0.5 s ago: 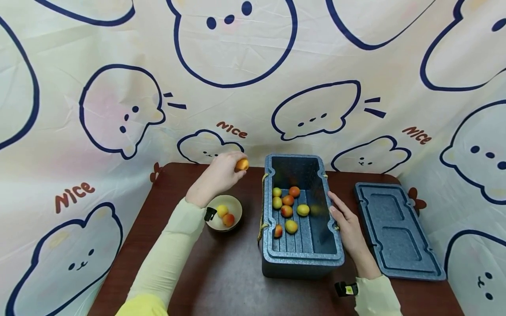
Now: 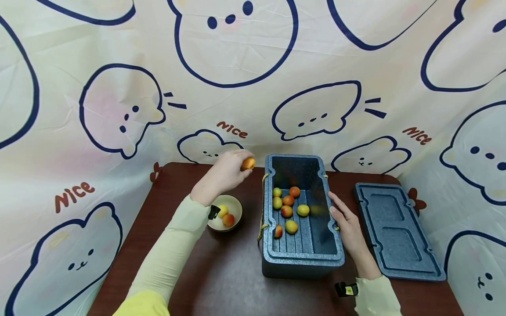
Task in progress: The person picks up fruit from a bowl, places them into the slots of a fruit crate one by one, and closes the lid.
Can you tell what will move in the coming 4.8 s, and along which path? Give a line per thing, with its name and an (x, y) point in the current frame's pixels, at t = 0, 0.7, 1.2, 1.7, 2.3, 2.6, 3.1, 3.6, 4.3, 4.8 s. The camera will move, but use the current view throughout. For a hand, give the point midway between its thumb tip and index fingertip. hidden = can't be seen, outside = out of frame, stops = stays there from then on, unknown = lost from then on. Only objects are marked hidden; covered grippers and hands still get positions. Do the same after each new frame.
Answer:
orange-yellow fruit: (248, 163) (263, 162) (275, 165) (288, 169) (298, 173) (305, 177) (308, 183) (305, 188) (289, 223) (276, 250)
left hand: (249, 165) (263, 165) (273, 166) (286, 170) (298, 176) (304, 179) (306, 185) (304, 190) (300, 193) (272, 169)

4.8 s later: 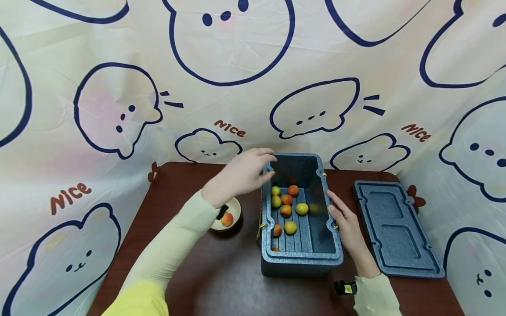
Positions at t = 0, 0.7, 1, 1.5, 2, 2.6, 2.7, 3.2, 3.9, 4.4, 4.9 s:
left hand: (270, 169) (225, 182) (221, 195) (221, 206) (221, 209) (221, 211) (221, 211) (220, 210) (220, 209) (219, 206) (219, 204)

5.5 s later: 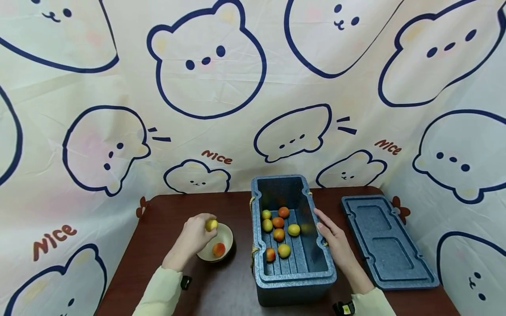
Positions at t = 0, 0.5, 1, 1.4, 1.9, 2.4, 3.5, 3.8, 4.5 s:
yellow fruit: (211, 225) (216, 214) (222, 205) (226, 199) (231, 195) (235, 193) (246, 192) (248, 191) (260, 193)
left hand: (211, 224) (215, 214) (220, 205) (225, 199) (230, 197) (234, 195) (245, 194) (247, 192) (259, 194)

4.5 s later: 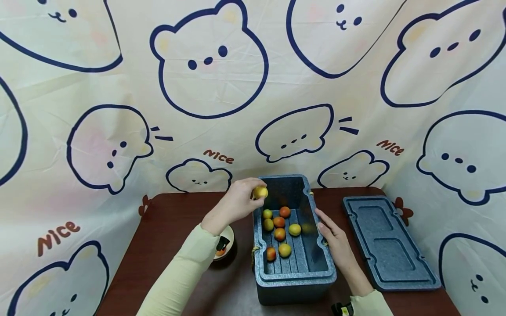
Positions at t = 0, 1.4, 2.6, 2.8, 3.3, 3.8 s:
yellow fruit: (261, 192) (282, 200) (292, 203) (292, 207) (291, 237) (291, 237)
left hand: (260, 193) (284, 202) (294, 206) (294, 207) (285, 201) (236, 192)

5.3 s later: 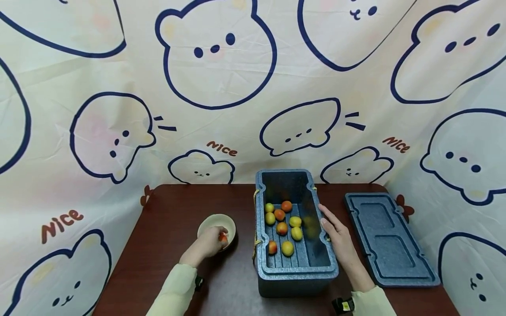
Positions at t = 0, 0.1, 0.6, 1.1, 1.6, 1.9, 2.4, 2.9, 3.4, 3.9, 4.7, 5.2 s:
red-orange fruit: (223, 237) (223, 237) (221, 229) (220, 213) (228, 198) (242, 190) (265, 181) (288, 187) (298, 198) (299, 202) (285, 235) (285, 235)
left hand: (222, 238) (222, 239) (220, 227) (221, 213) (231, 199) (244, 190) (266, 185) (291, 189) (300, 201) (299, 205) (297, 208) (286, 200)

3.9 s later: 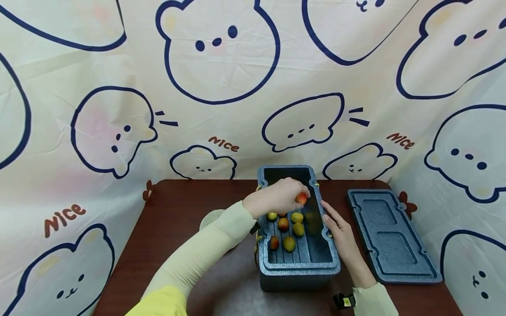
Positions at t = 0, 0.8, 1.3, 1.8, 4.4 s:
red-orange fruit: (301, 198) (287, 231) stops
blue-grey crate lid: (391, 234) (391, 234) (391, 234) (391, 234) (374, 240)
left hand: (301, 202) (300, 205) (288, 197) (274, 185) (352, 267)
right hand: (319, 207) (318, 207) (319, 207) (329, 205) (406, 259)

